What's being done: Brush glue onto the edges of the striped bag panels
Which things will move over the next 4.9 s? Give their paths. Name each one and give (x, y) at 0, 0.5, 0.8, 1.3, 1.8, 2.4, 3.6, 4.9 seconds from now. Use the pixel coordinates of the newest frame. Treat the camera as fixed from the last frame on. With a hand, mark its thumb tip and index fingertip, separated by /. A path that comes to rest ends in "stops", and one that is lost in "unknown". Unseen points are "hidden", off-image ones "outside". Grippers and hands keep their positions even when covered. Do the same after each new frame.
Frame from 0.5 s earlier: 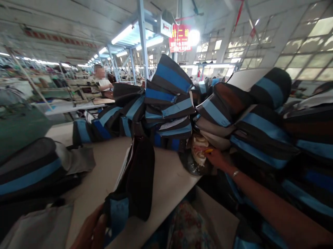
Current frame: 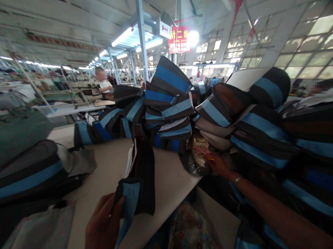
yellow-handled glue brush: (206, 157) (217, 158) (212, 163) (191, 173) (188, 174) (166, 175) (132, 185) (206, 165)
black blue-striped bag panel bundle: (135, 183) (146, 198) (153, 199) (151, 201) (149, 196) (150, 198) (119, 236) (111, 199)
left hand: (123, 200)/(124, 198) (138, 205)/(140, 196) (153, 203)/(156, 198) (147, 204)/(153, 194) (151, 207)/(157, 195) (165, 214)/(172, 203) (98, 228)/(104, 228) (86, 186)/(91, 182)
right hand: (207, 159)/(204, 159) (212, 152)/(214, 159) (199, 166)/(197, 166) (181, 180)/(178, 181) (178, 179)/(179, 182) (163, 183)/(169, 186) (124, 178)/(129, 185) (206, 160)/(206, 162)

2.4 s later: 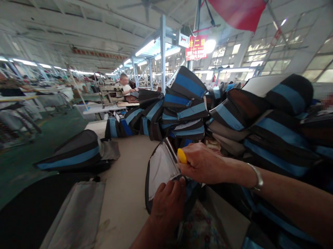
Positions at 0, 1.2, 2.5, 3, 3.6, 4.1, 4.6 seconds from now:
yellow-handled glue brush: (182, 157) (162, 155) (216, 154) (194, 162) (165, 162) (183, 151) (188, 166)
black blue-striped bag panel bundle: (168, 176) (148, 193) (136, 176) (135, 178) (142, 182) (143, 181) (145, 180)
left hand: (180, 189)/(185, 182) (136, 184)/(138, 187) (121, 163)/(122, 162) (162, 187)/(151, 175) (158, 187)/(160, 179) (157, 187)/(158, 177) (156, 188)/(156, 177)
right hand: (180, 163)/(185, 165) (158, 149)/(160, 156) (215, 150)/(215, 152) (193, 156)/(196, 158) (163, 160)/(162, 164) (177, 152)/(175, 156) (180, 171)/(176, 172)

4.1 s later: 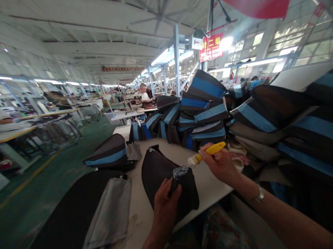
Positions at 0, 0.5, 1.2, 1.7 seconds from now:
yellow-handled glue brush: (207, 153) (213, 168) (213, 162) (208, 176)
left hand: (181, 187)/(181, 177) (180, 187)/(179, 177) (186, 188)/(190, 181) (183, 186)/(187, 180)
right hand: (199, 154)/(198, 157) (204, 172)/(201, 173) (202, 165)/(203, 170) (202, 173)/(203, 176)

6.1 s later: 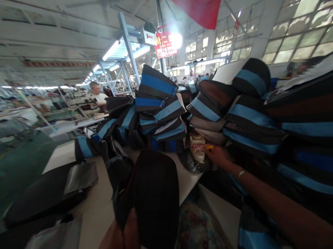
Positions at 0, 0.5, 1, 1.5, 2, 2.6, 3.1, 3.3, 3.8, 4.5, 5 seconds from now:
yellow-handled glue brush: (204, 147) (202, 148) (203, 150) (206, 157) (205, 167) (196, 157) (185, 163) (184, 159) (191, 170) (194, 180) (147, 221)
black blue-striped bag panel bundle: hidden hidden (157, 180) (167, 178) (166, 180) (166, 182) (170, 183) (170, 184) (150, 197) (147, 207) (147, 244)

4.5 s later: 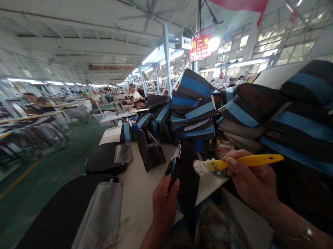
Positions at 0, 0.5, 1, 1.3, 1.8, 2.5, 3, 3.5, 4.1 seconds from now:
yellow-handled glue brush: (237, 163) (205, 173) (262, 155) (248, 169) (227, 181) (212, 183) (211, 172) (194, 175) (209, 161)
black blue-striped bag panel bundle: (183, 181) (188, 202) (176, 204) (163, 209) (157, 210) (162, 204) (161, 204) (164, 201) (158, 203)
left hand: (177, 182)/(179, 180) (178, 182)/(181, 180) (142, 174)/(145, 171) (134, 163)/(135, 160) outside/(153, 239) (173, 213)/(171, 199) (170, 210)/(171, 197) (176, 212)/(181, 200) (157, 213)/(159, 201)
right hand: (229, 161)/(229, 161) (191, 169)/(187, 169) (247, 153)/(247, 154) (238, 167)/(238, 165) (221, 179)/(221, 180) (197, 187)/(198, 193) (199, 177)/(201, 182) (183, 180)/(188, 184) (203, 156)/(204, 162)

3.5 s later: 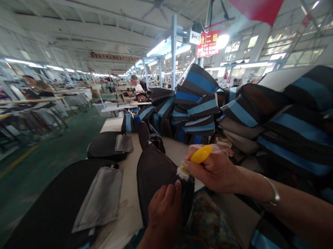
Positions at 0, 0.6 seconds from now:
yellow-handled glue brush: (195, 159) (211, 147)
left hand: (175, 193)/(179, 184) (159, 190)/(161, 181)
right hand: (185, 162)/(189, 167) (205, 142)/(205, 148)

